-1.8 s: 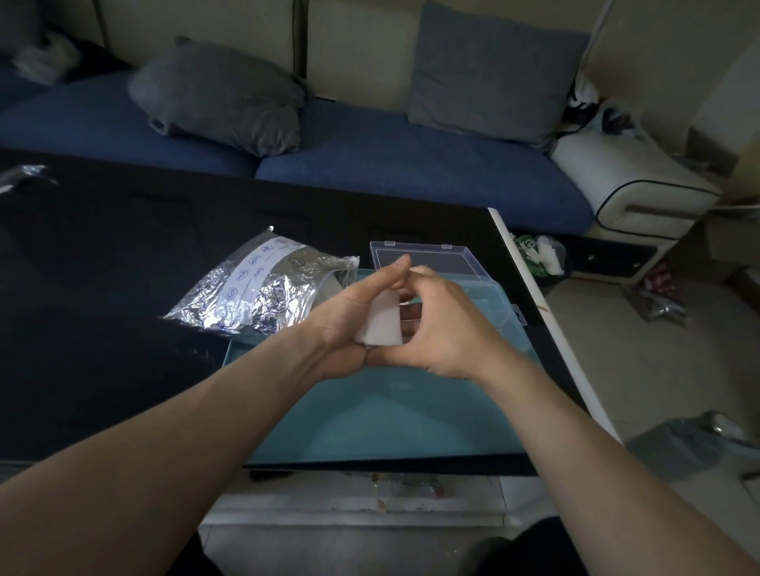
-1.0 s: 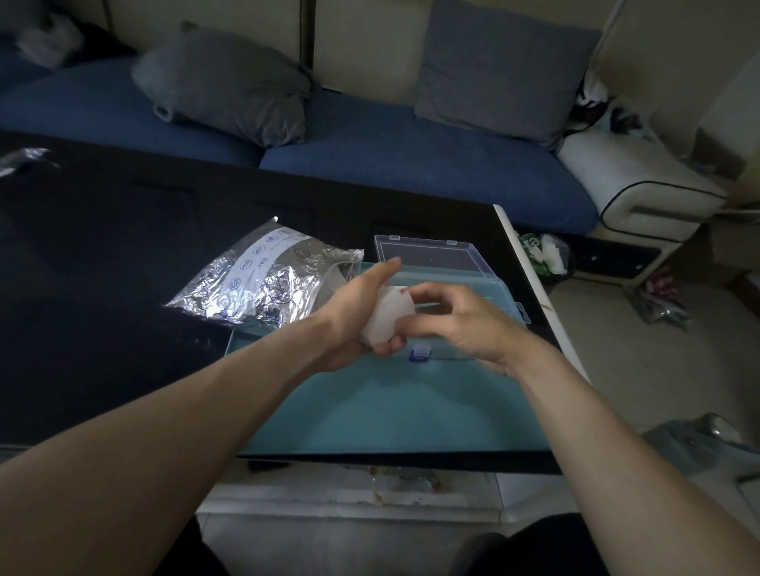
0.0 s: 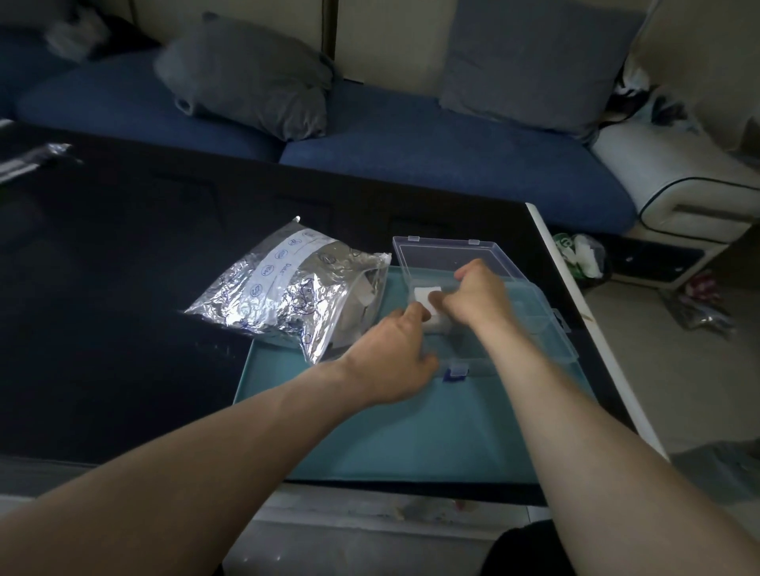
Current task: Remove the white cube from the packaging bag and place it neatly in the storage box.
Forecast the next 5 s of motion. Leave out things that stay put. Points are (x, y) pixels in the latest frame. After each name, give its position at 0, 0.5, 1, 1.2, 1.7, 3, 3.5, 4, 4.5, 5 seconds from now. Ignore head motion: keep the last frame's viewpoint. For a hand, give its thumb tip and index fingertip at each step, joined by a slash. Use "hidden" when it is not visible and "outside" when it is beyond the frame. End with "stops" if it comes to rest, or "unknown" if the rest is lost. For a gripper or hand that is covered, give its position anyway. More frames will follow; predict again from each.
silver foil packaging bag: (293, 285) (293, 285) (271, 280) (270, 278) (270, 280) (272, 283) stops
stack of white squares: hidden hidden hidden hidden (357, 298) (372, 303) (430, 304) (443, 304) (434, 289) (442, 288)
left hand: (431, 349)/(424, 310) (412, 279)/(416, 278) (321, 266)/(331, 255) (319, 268)/(335, 254) (320, 262)/(337, 260) (352, 280)/(366, 279) (397, 312)/(396, 264) (424, 300)/(416, 293) (430, 301)/(404, 251) (398, 247)/(414, 285)
right hand: (433, 290)/(457, 272) (461, 272)/(458, 257) (351, 331)/(353, 282) (350, 318)/(348, 275) (363, 297)/(367, 302) (368, 318)/(363, 320) (418, 328)/(420, 313) (419, 323)/(423, 303) (427, 312)/(423, 304) (432, 296)/(434, 285)

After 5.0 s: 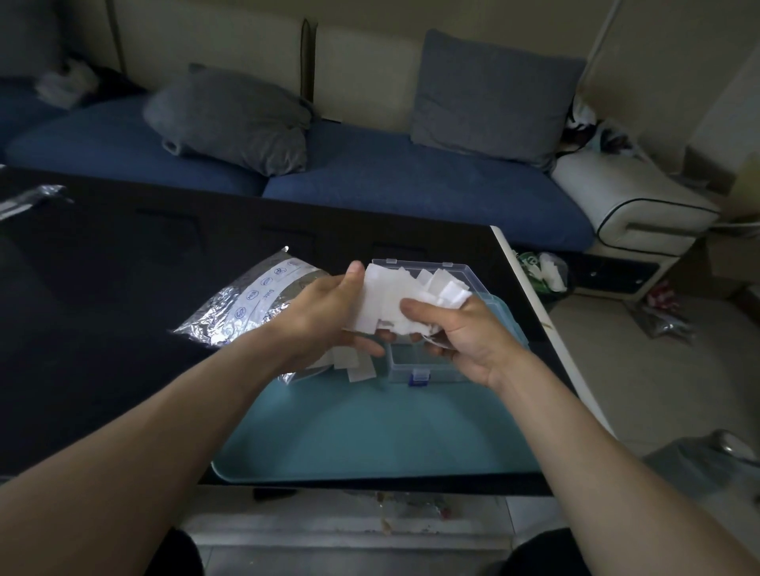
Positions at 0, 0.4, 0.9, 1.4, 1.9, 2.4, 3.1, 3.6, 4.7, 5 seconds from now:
stack of white squares: (406, 299) (404, 301) (408, 299) (402, 305) (411, 297) (409, 305) (415, 298) (409, 303) (393, 288) (387, 296)
left hand: (366, 266)/(382, 298) (384, 292)/(390, 297) (372, 300)/(377, 304) (371, 269)/(395, 302) (369, 269)/(372, 309) (377, 307)/(387, 311) (388, 305)/(399, 306) (390, 297)/(392, 303) (371, 285)/(370, 284) (391, 294)/(386, 292)
right hand: (398, 307)/(400, 298) (389, 309)/(400, 295) (399, 303)/(404, 295) (386, 306)/(385, 302) (392, 304)/(395, 296) (384, 310)/(394, 308) (400, 299)/(404, 296) (403, 320)/(411, 309) (406, 303)/(409, 304) (403, 307)/(405, 307)

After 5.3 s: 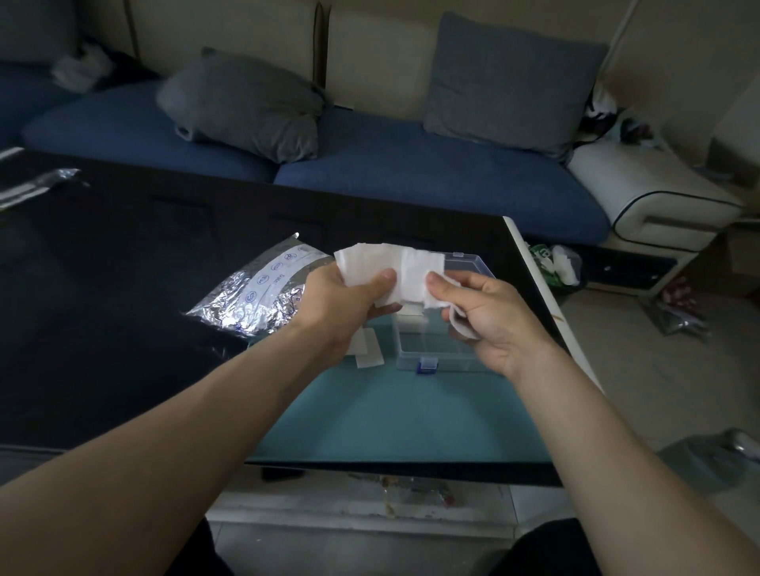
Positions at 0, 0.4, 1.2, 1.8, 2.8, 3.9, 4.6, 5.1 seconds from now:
silver foil packaging bag: (268, 290) (268, 290) (268, 290) (268, 290) (268, 290) (270, 296) (274, 305) (272, 304)
stack of white squares: (392, 273) (394, 282) (405, 305) (412, 316) (408, 311) (329, 272) (312, 273) (317, 273)
single white square: (369, 349) (369, 349) (369, 349) (369, 349) (369, 349) (369, 349) (333, 366) (333, 364)
left hand: (391, 274)/(386, 270) (401, 281)/(397, 275) (417, 275)/(432, 303) (419, 264)/(451, 310) (428, 293)/(438, 314) (357, 285)/(326, 274) (323, 295)/(320, 304) (326, 291)/(322, 297)
right hand: (425, 282)/(428, 281) (407, 287)/(418, 283) (394, 294)/(426, 296) (416, 258)/(413, 279) (477, 230)/(424, 246) (372, 357)/(345, 313) (316, 346)/(334, 319) (320, 335)/(329, 325)

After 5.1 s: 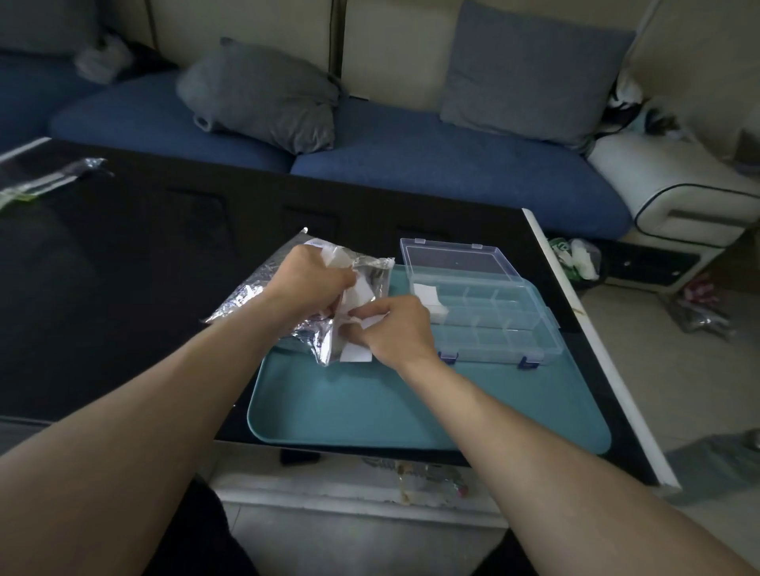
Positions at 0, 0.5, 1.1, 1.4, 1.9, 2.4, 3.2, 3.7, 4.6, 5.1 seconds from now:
stack of white squares: (340, 261) (385, 277) (392, 288) (393, 295) (393, 283) (380, 269) (411, 292) (406, 285) (384, 297) (399, 304)
small bunch of white squares: (366, 318) (438, 306) (458, 286) (449, 310) (438, 311) (425, 269) hidden hidden hidden hidden
single white square: (356, 350) (435, 335) (451, 353) (414, 380) stops
single white square: hidden hidden hidden hidden hidden hidden hidden hidden (452, 287) (469, 252)
left hand: (348, 279)/(345, 285) (420, 293)/(399, 276) (391, 285)/(376, 282) (402, 292)/(371, 286) (422, 287)/(398, 302) (402, 213)/(421, 254) (435, 304)/(456, 290) (444, 295)/(447, 285) (417, 281)/(410, 288) (415, 257)/(436, 302)
right hand: (342, 323)/(350, 313) (402, 320)/(411, 302) (422, 329)/(429, 313) (424, 306)/(429, 283) (416, 319)/(423, 279) (432, 272)/(430, 272) (394, 330)/(400, 248) (392, 334)/(407, 243) (463, 270)/(471, 250) (474, 254)/(475, 251)

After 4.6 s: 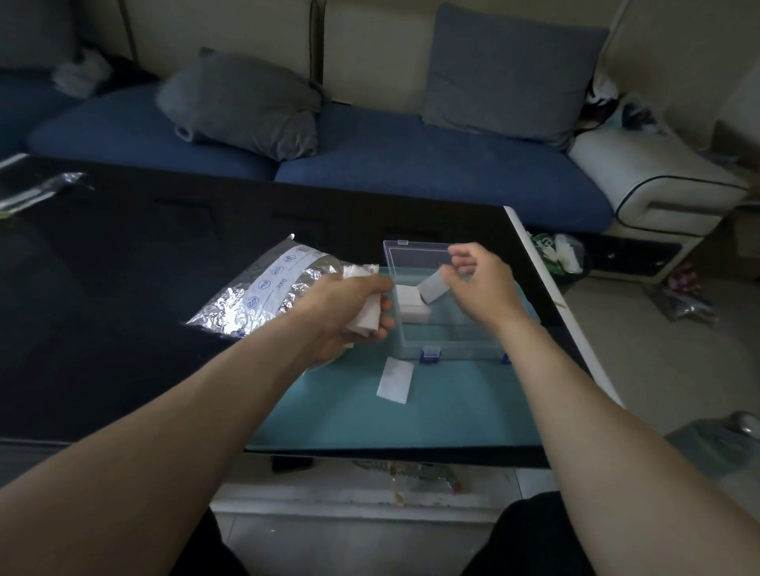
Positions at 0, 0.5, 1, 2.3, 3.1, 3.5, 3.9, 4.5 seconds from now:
stack of white squares: (363, 299) (379, 305) (393, 310) (403, 315) (417, 323) (418, 320) (409, 323) (409, 329)
single white square: (433, 286) (448, 251) hidden hidden hidden hidden hidden hidden
left hand: (395, 282)/(390, 289) (392, 258)/(415, 302) (421, 256)/(442, 293) (422, 259)/(447, 300) (451, 299)/(463, 304) (440, 311)/(465, 301) (452, 316)/(445, 302) (451, 311)/(446, 301)
right hand: (442, 269)/(450, 249) (453, 253)/(454, 251) (391, 296)/(405, 263) (418, 292)/(415, 291) (398, 363)/(404, 278) (402, 368)/(410, 283) (392, 377)/(395, 283) (393, 393)/(386, 257)

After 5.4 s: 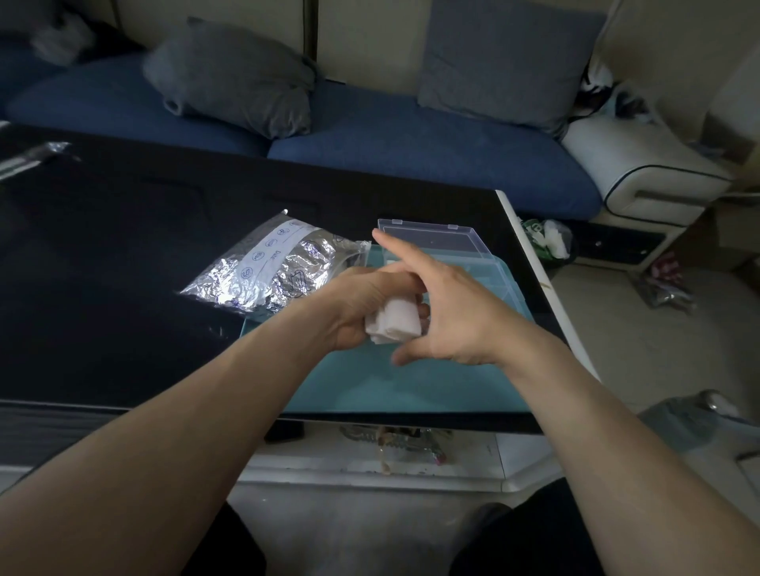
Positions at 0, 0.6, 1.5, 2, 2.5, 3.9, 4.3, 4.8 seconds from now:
stack of white squares: (395, 317) (425, 281) (416, 294) (412, 295) (442, 242) (397, 265) stops
left hand: (434, 289)/(429, 284) (442, 257)/(465, 274) (448, 260)/(462, 286) (462, 310)/(457, 325) (451, 284)/(445, 315) (390, 291)/(391, 269) (391, 292)/(388, 280) (356, 252)/(328, 226)
right hand: (391, 368)/(374, 234) (404, 327)/(418, 234) (384, 344)/(387, 259) (433, 320)/(406, 258) (456, 248)/(443, 243) (409, 255)/(405, 248) (393, 272)/(388, 262) (439, 236)/(439, 225)

